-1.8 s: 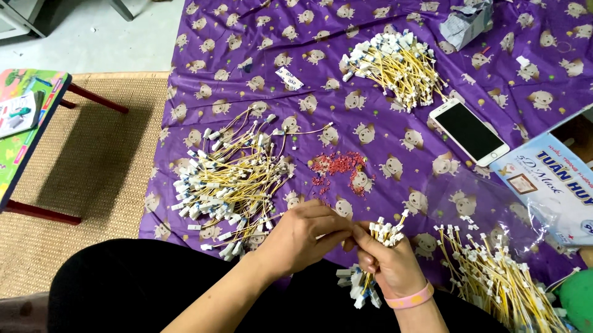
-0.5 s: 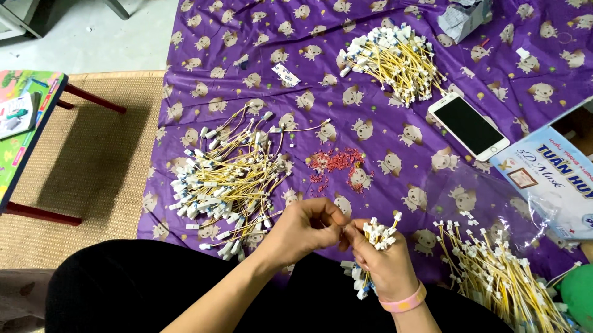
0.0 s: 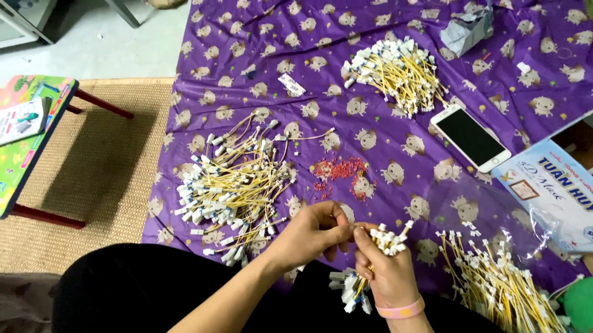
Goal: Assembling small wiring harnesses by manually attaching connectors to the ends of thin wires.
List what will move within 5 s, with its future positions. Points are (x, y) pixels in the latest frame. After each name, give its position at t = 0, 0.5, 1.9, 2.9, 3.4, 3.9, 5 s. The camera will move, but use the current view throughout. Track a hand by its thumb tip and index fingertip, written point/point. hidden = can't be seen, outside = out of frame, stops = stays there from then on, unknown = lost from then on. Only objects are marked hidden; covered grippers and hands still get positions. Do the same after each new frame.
bundle of yellow wires with white connectors: (371, 266) (402, 255) (396, 259) hidden hidden (385, 268) (375, 267)
single yellow wire with white connectors: (306, 139) (314, 131) (355, 258) hidden hidden hidden hidden
left hand: (352, 234)/(346, 235) (303, 142)/(306, 125) (333, 209)/(333, 209) (353, 246)/(359, 237) unknown
right hand: (360, 235)/(355, 230) (404, 216)/(397, 218) (379, 234)/(374, 228) unknown

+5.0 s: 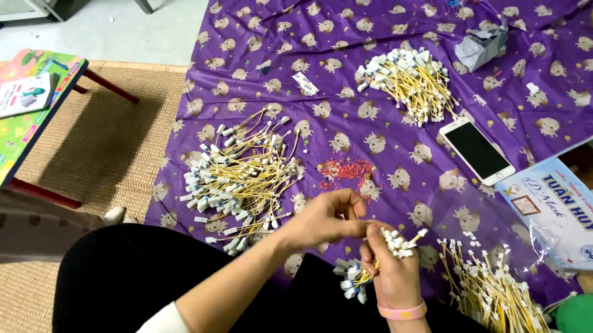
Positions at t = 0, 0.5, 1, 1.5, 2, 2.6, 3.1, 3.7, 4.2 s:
bundle of yellow wires with white connectors: (378, 264) (401, 252) (397, 251) (400, 256) (397, 255) (389, 260) (388, 265) (388, 266) (377, 265)
single yellow wire with white connectors: (296, 146) (292, 142) (330, 171) (350, 212) (338, 234) hidden hidden hidden hidden
left hand: (362, 231)/(361, 220) (288, 138)/(286, 140) (321, 173)/(322, 176) (338, 215)/(335, 220) (337, 206)/(333, 206) (374, 214)/(373, 217) (375, 234)/(383, 227) (358, 229)/(365, 225) (360, 235)/(369, 228)
right hand: (372, 231)/(365, 230) (408, 213)/(400, 215) (390, 216)/(386, 199) (387, 218)/(383, 212) (380, 223)/(373, 222) (381, 223)/(373, 229) (382, 233)/(373, 232) (375, 231)/(367, 234) (370, 233)/(362, 237)

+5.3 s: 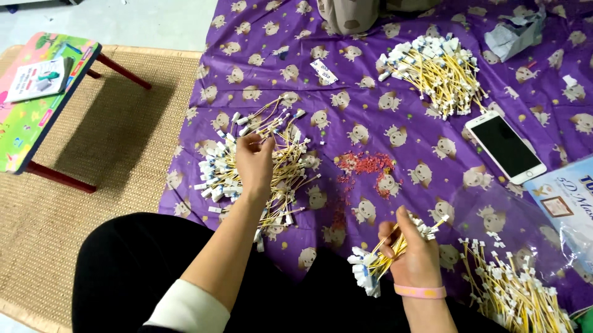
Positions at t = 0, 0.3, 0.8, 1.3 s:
single yellow wire with white connectors: (262, 142) (271, 131) (334, 183) (348, 211)
left hand: (276, 142)/(265, 138) (260, 118)/(262, 118) (352, 206)/(350, 212) (345, 202)/(348, 201)
right hand: (403, 211)/(394, 224) (392, 211)/(379, 217) (382, 218)/(382, 200) (388, 220)/(382, 218)

